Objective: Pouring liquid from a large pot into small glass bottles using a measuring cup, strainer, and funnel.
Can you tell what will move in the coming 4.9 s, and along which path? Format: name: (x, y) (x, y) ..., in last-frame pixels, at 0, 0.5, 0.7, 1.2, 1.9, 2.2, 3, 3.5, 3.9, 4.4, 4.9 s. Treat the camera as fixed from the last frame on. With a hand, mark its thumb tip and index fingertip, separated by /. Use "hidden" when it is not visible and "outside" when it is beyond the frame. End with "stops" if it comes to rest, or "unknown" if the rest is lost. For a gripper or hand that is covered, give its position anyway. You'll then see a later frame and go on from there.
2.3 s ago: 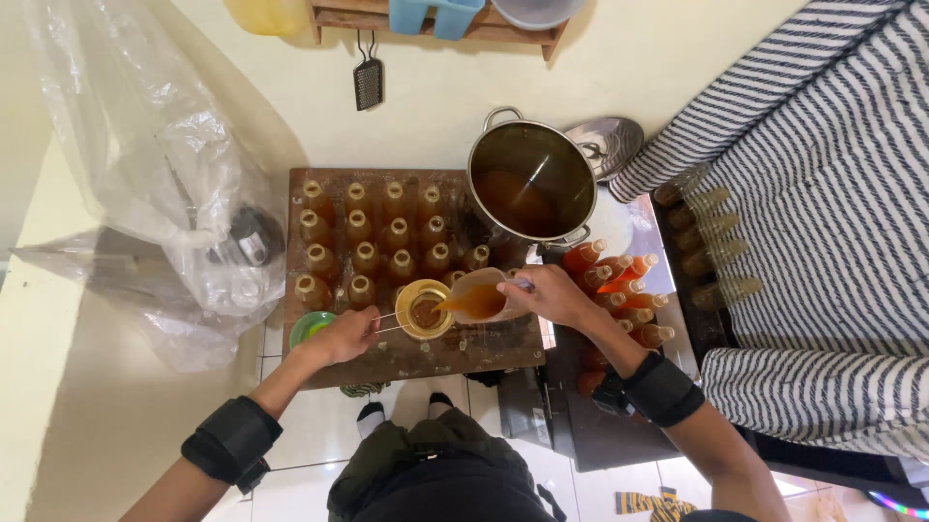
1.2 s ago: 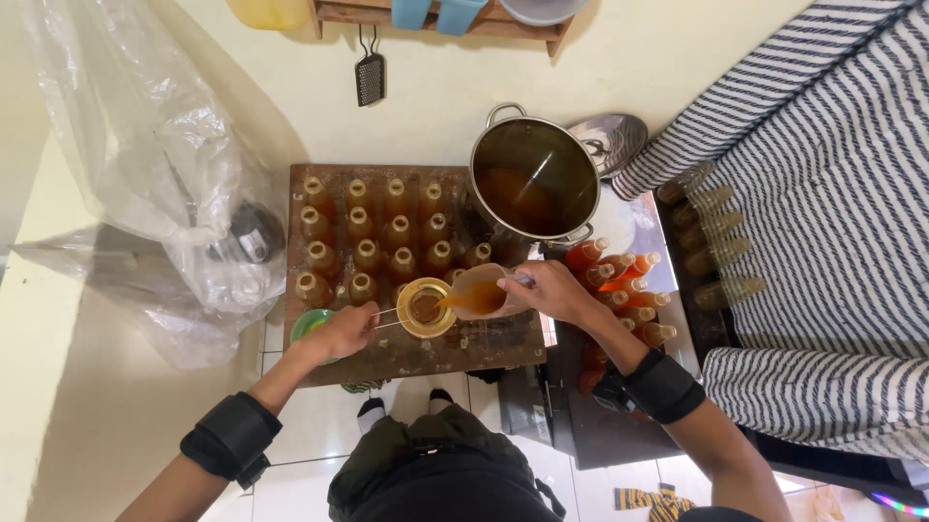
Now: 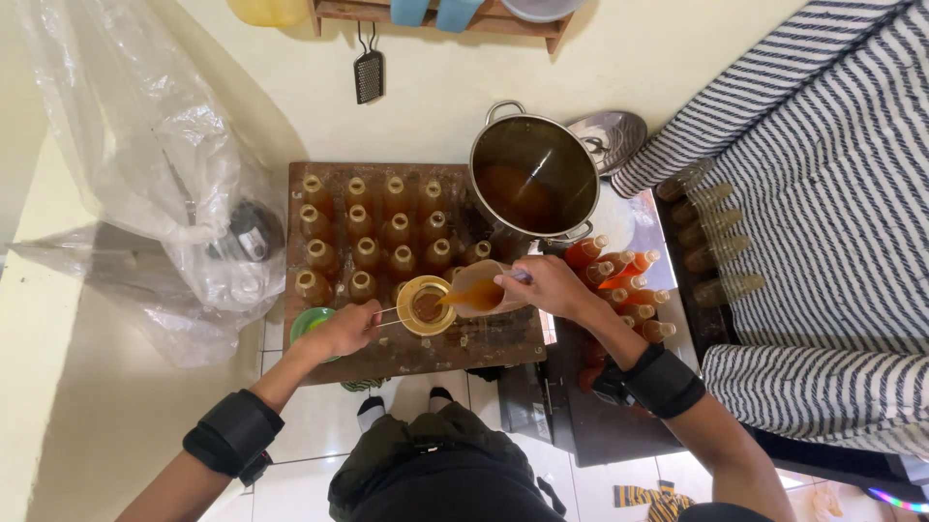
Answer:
right hand: (500, 281)/(526, 285) (498, 280)/(526, 285) (496, 281)/(526, 282) (494, 281)/(522, 282) (488, 283)/(510, 280) (486, 282)/(505, 277) (480, 285)/(497, 275) (479, 287)/(490, 274) (478, 288)/(485, 268) (479, 288)/(478, 262) (485, 292)/(483, 269)

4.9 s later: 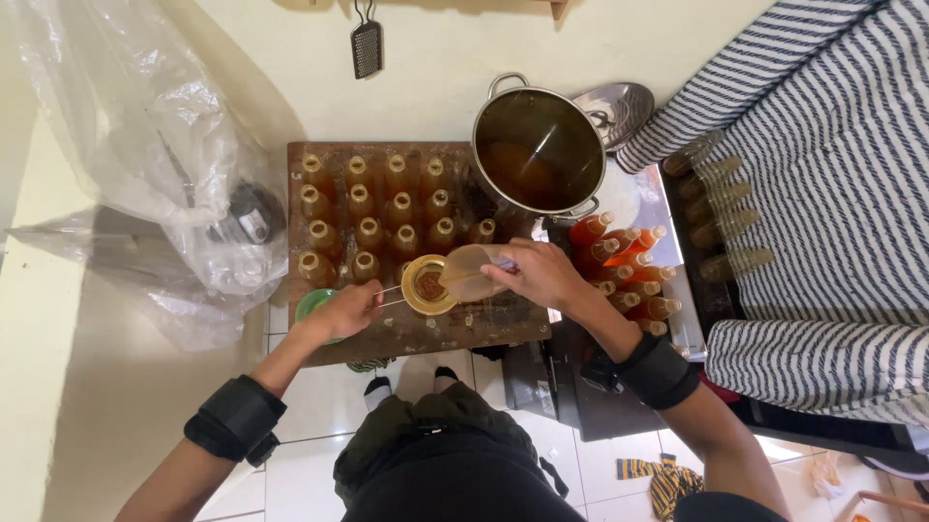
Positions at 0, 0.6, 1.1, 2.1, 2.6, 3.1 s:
clear plastic measuring cup: (475, 273) (494, 276) (517, 292) (504, 312) stops
right hand: (486, 272)/(484, 249) (537, 278)/(547, 283) (547, 303)/(548, 315) (524, 323)/(527, 327) (522, 316)/(522, 322) (521, 306)/(532, 304)

